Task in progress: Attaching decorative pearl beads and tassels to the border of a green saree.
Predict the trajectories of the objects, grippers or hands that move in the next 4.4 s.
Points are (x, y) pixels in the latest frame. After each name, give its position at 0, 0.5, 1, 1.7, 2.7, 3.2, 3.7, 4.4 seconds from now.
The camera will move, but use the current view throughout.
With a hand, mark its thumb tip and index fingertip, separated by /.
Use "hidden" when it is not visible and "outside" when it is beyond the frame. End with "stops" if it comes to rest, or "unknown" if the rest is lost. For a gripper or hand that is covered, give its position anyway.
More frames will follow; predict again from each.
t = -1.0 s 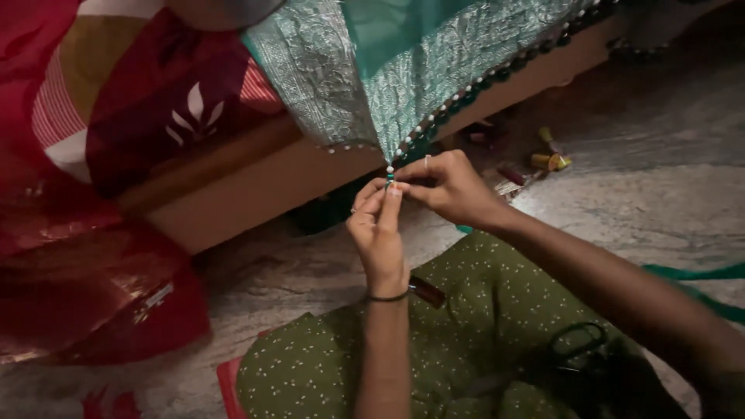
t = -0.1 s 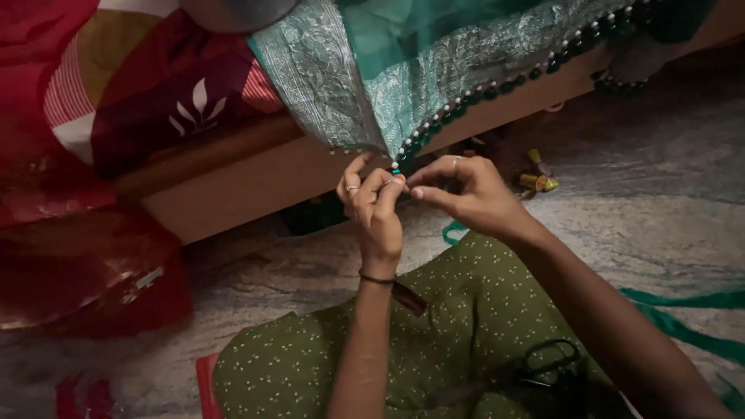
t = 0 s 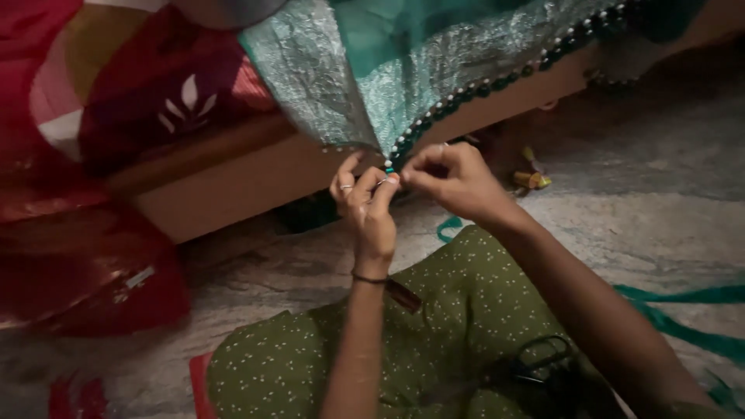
left hand: (393, 179)/(396, 191) (391, 178)/(392, 189) (393, 177)/(388, 179) (386, 176)/(384, 165) (393, 164)/(388, 160) (389, 166)/(393, 166) (374, 159)/(378, 160) (377, 171)/(362, 158)
right hand: (410, 177)/(406, 176) (405, 170)/(402, 174) (405, 167)/(398, 167) (410, 160)/(405, 159) (406, 167)/(400, 156) (407, 167)/(408, 168) (411, 167)/(414, 169) (403, 171)/(402, 172)

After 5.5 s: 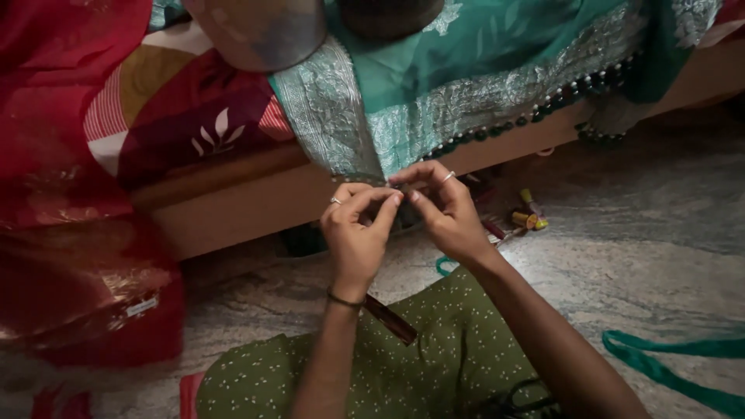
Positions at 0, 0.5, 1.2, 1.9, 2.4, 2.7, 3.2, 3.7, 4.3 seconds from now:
black-handled scissors: (497, 406) (497, 406) (497, 406) (497, 406) (497, 406) (497, 406) (497, 406) (497, 415) (532, 337)
small green beaded tassel: hidden hidden (397, 189) (403, 189) (408, 188) (396, 196) (388, 202) (376, 199) (374, 197)
left hand: (397, 196)/(394, 190) (384, 192)/(378, 191) (391, 187)/(391, 188) (407, 188)/(428, 201) (400, 182)/(407, 196) (375, 196)/(381, 182) (386, 211)/(389, 212) (364, 206)/(368, 206) (363, 208)/(366, 211)
right hand: (407, 190)/(403, 182) (394, 187)/(391, 179) (406, 197)/(404, 193) (440, 179)/(438, 176) (423, 183)/(425, 184) (417, 202)/(417, 201) (461, 322)/(461, 320) outside/(526, 414) (518, 357)/(530, 361)

